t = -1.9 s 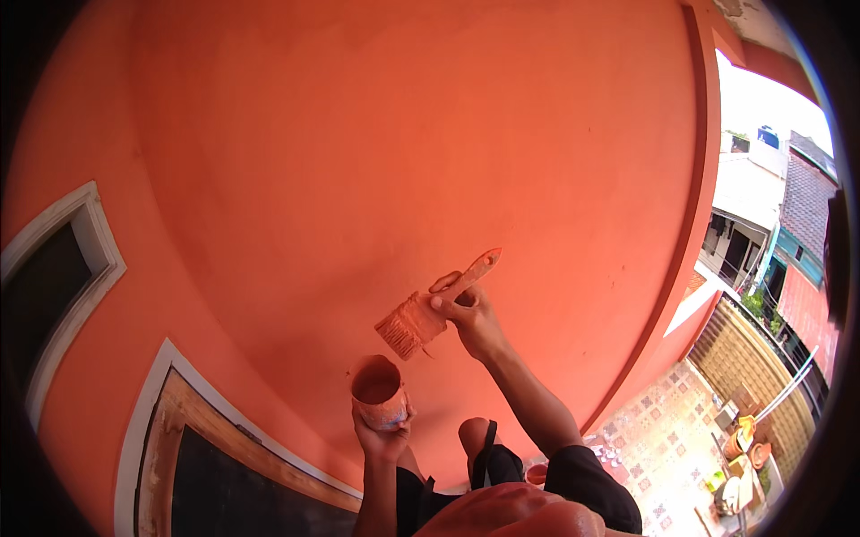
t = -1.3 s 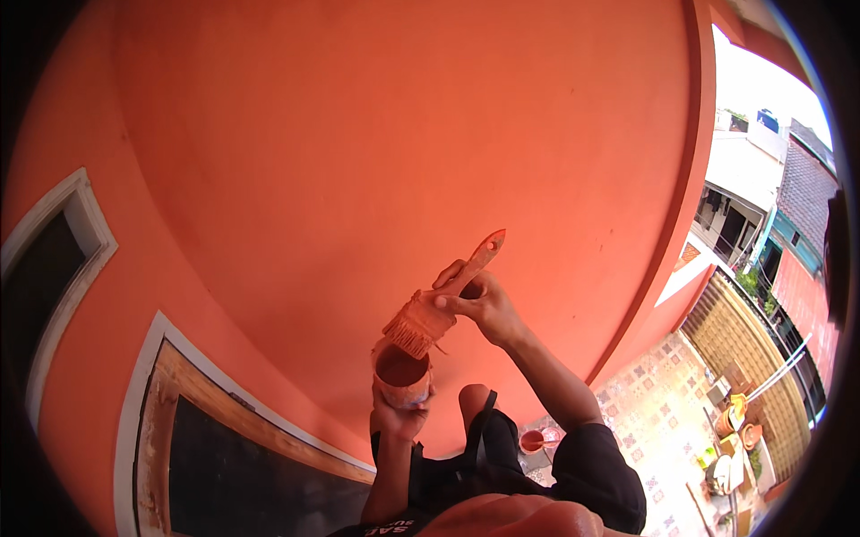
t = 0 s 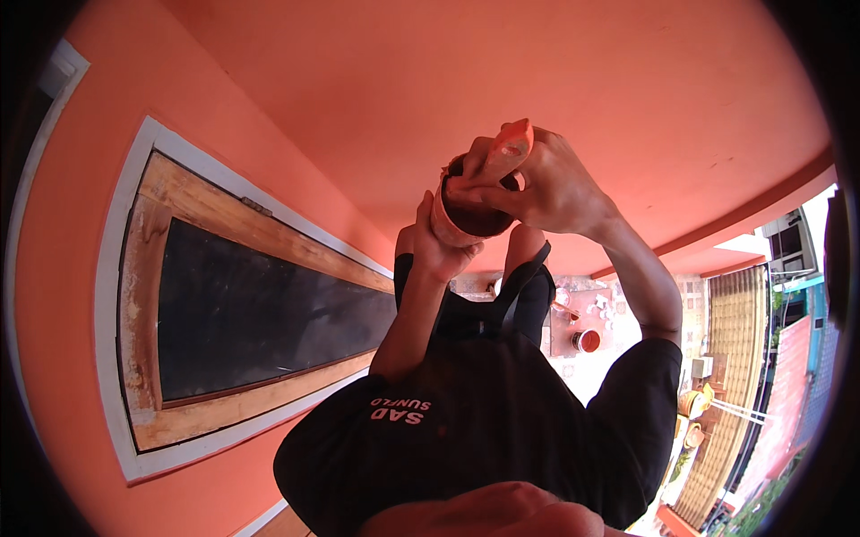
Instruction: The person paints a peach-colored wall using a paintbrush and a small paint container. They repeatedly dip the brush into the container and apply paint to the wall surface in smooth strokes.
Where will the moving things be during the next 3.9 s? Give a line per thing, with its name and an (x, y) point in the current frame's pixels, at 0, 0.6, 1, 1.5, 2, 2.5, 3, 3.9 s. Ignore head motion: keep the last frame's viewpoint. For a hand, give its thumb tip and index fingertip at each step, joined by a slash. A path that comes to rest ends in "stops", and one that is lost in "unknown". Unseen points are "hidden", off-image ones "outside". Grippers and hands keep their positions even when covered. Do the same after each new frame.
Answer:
paint-covered flat paintbrush: (492, 164) (487, 158) (473, 167) (495, 179) (503, 135) (500, 83) (494, 36) hidden
small paint container: (472, 205) (468, 202) (464, 200) (460, 191) (456, 167) (443, 143) (426, 94) (318, 105)
left hand: (421, 189)/(465, 180) (413, 189)/(461, 180) (399, 193)/(447, 175) (409, 183)/(454, 174) (407, 166)/(457, 157) (389, 148)/(433, 134) (366, 107)/(416, 92) (276, 134)/(315, 103)
right hand: (474, 195)/(480, 179) (477, 185)/(473, 174) (468, 189)/(470, 182) (483, 185)/(463, 167) (490, 139)/(479, 119) (480, 84)/(494, 76) (505, 23)/(507, 25) unknown

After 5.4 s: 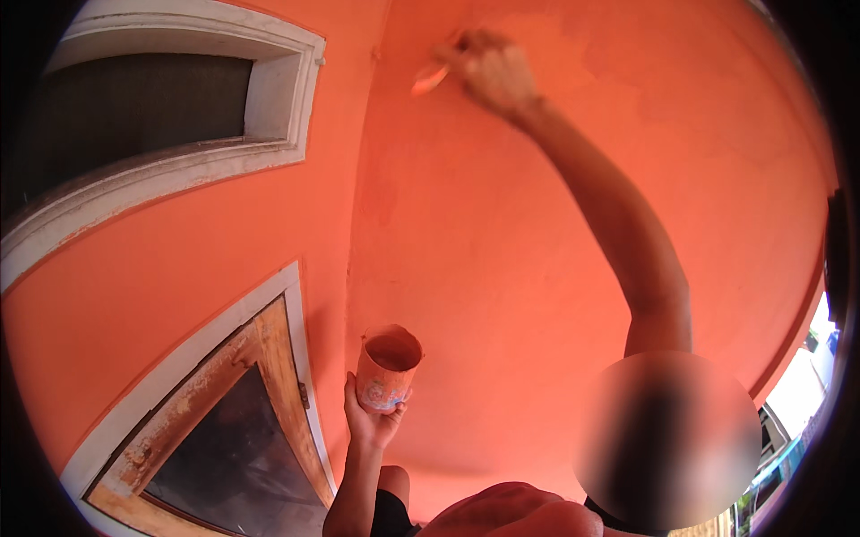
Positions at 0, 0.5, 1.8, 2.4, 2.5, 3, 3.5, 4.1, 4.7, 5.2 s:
paint-covered flat paintbrush: (441, 67) outside (642, 17) (598, 28) (667, 31) (514, 96) (491, 152) (575, 71) (563, 33) (474, 85)
small paint container: (387, 371) (388, 370) (399, 373) (404, 379) (401, 378) (416, 381) (402, 381) (386, 384) (374, 395) (367, 400)
left hand: (346, 372)/(383, 363) (344, 370)/(382, 361) (357, 372)/(394, 366) (363, 376)/(401, 371) (361, 375)/(398, 372) (377, 378)/(415, 374) (366, 379)/(405, 374) (348, 384)/(387, 377) (333, 397)/(370, 387) (325, 404)/(363, 393)
right hand: (469, 65)/(441, 50) outside (640, 13)/(647, 22) (592, 15)/(597, 18) (659, 31)/(672, 37) (508, 115)/(509, 109) (507, 153)/(494, 146) (586, 82)/(570, 60) (549, 48)/(546, 36) (471, 95)/(470, 91)

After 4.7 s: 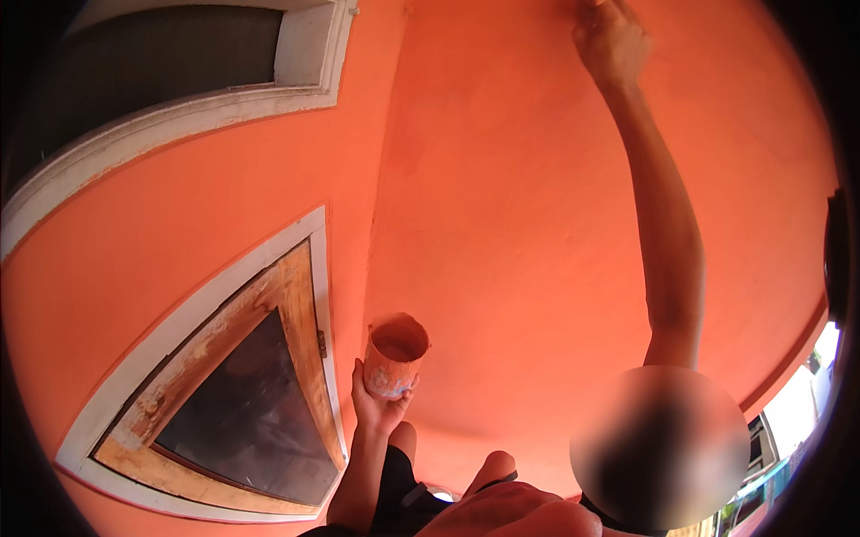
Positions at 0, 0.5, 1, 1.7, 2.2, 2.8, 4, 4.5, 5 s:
paint-covered flat paintbrush: (591, 5) (502, 51) (395, 230) (378, 196) (386, 234) (425, 277) (653, 15) (589, 291) (574, 419)
small paint container: (395, 357) (387, 363) (383, 367) (376, 376) (383, 381) (399, 386) (435, 386) (448, 404) (468, 425)
left hand: (354, 358)/(392, 349) (346, 366)/(384, 355) (341, 373)/(377, 361) (334, 381)/(369, 367) (340, 386)/(379, 372) (360, 390)/(403, 378) (402, 388)/(450, 380) (416, 402)/(455, 395) (440, 413)/(472, 414)
right hand: (577, 19)/(575, 8) (500, 61)/(498, 57) (413, 237)/(388, 225) (396, 210)/(376, 206) (404, 215)/(378, 212) (449, 251)/(418, 248) (653, 35)/(650, 18) (571, 298)/(575, 292) (569, 420)/(578, 412)

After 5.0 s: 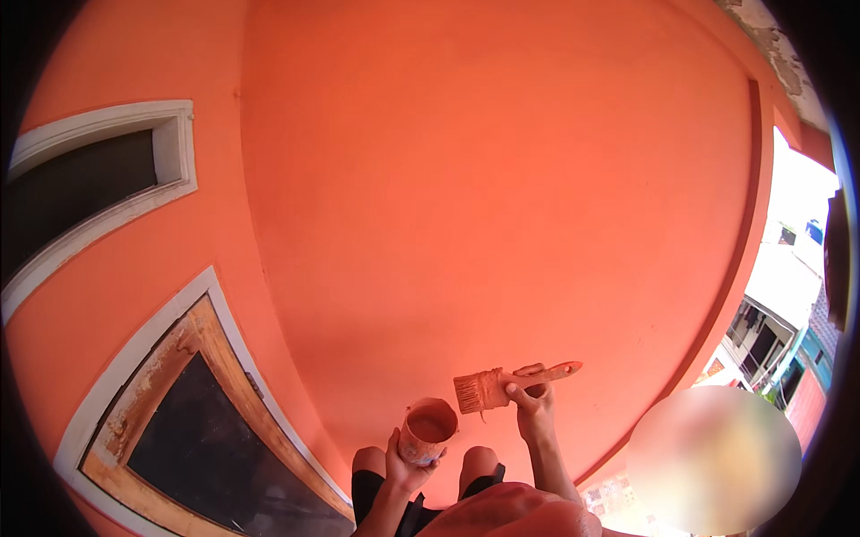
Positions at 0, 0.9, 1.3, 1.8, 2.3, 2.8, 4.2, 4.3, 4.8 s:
paint-covered flat paintbrush: (513, 383) (461, 408) (446, 429) (446, 424) (437, 436) (460, 431) (516, 398) (518, 397) (500, 370)
small paint container: (426, 432) (429, 453) (428, 461) (426, 459) (429, 456) (435, 449) (447, 437) (445, 434) (433, 413)
left hand: (392, 427)/(426, 420) (391, 439)/(422, 431) (385, 444)/(425, 436) (382, 445)/(419, 436) (382, 443)/(424, 435) (388, 440)/(430, 434) (407, 434)/(441, 429) (405, 431)/(442, 425) (396, 409)/(436, 405)
right hand: (506, 386)/(517, 375) (454, 423)/(448, 413) (436, 447)/(427, 437) (436, 444)/(427, 437) (436, 450)/(427, 444) (450, 437)/(438, 428) (513, 396)/(523, 392) (514, 393)/(523, 389) (500, 369)/(508, 363)

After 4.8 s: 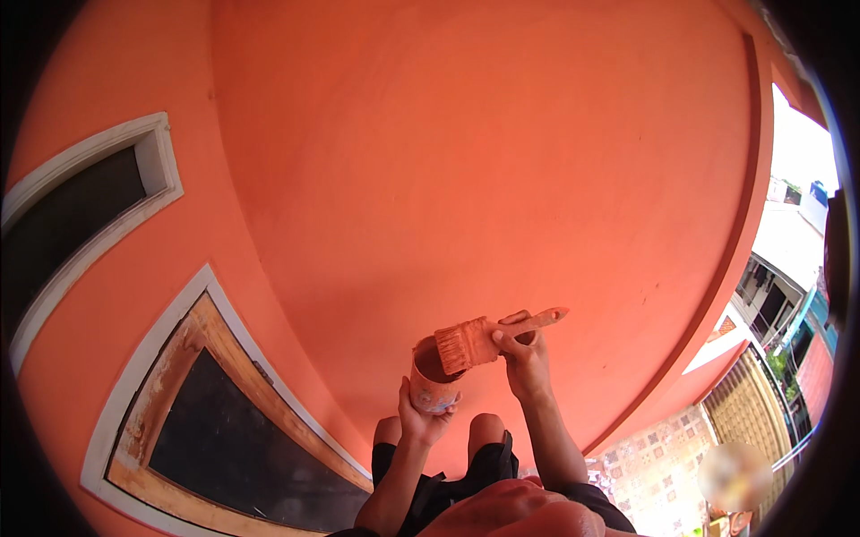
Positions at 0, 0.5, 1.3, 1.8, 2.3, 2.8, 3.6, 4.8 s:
paint-covered flat paintbrush: (496, 334) (471, 302) (454, 14) (514, 13) (519, 11) (474, 3) (575, 3) (403, 5)
small paint container: (437, 376) (420, 342) (362, 323) (342, 329) (361, 336) (360, 337) (349, 348) (368, 341)
left hand: (402, 375)/(439, 367) (385, 342)/(421, 333) (332, 329)/(369, 314) (318, 335)/(353, 318) (330, 337)/(369, 323) (331, 339)/(367, 326) (320, 353)/(352, 336) (338, 343)/(373, 330)
right hand: (496, 333)/(502, 327) (477, 295)/(480, 293) (438, 19)/(454, 14) (500, 12)/(516, 15) (508, 6)/(519, 12) (473, 2)/outside outside/(579, 4) (408, 6)/outside

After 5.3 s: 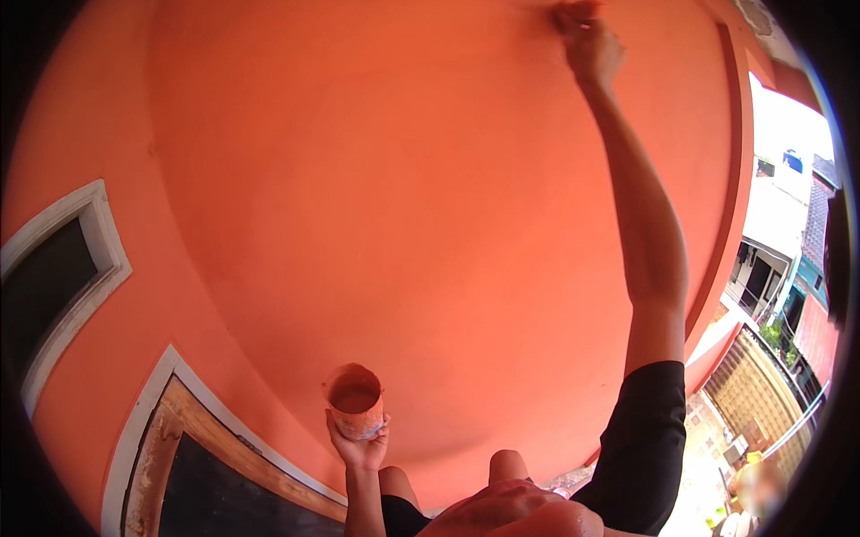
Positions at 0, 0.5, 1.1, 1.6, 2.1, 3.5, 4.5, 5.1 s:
paint-covered flat paintbrush: (575, 15) (620, 48) (287, 180) (604, 53) (348, 95) (243, 244) (245, 110) (575, 35)
small paint container: (356, 401) (367, 409) (373, 405) (343, 418) (355, 413) (338, 423) stops
left hand: (327, 408)/(363, 390) (337, 411)/(372, 396) (343, 408)/(379, 393) (315, 425)/(347, 407) (328, 420)/(364, 402) (311, 432)/(342, 413) (310, 428)/(342, 406) (318, 427)/(350, 407)
right hand: (552, 14)/(569, 17) (594, 37)/(609, 43) (317, 170)/(303, 165) (581, 49)/(593, 54) (342, 116)/(348, 103) (265, 210)/(245, 218) (269, 126)/(265, 119) (558, 37)/(571, 38)

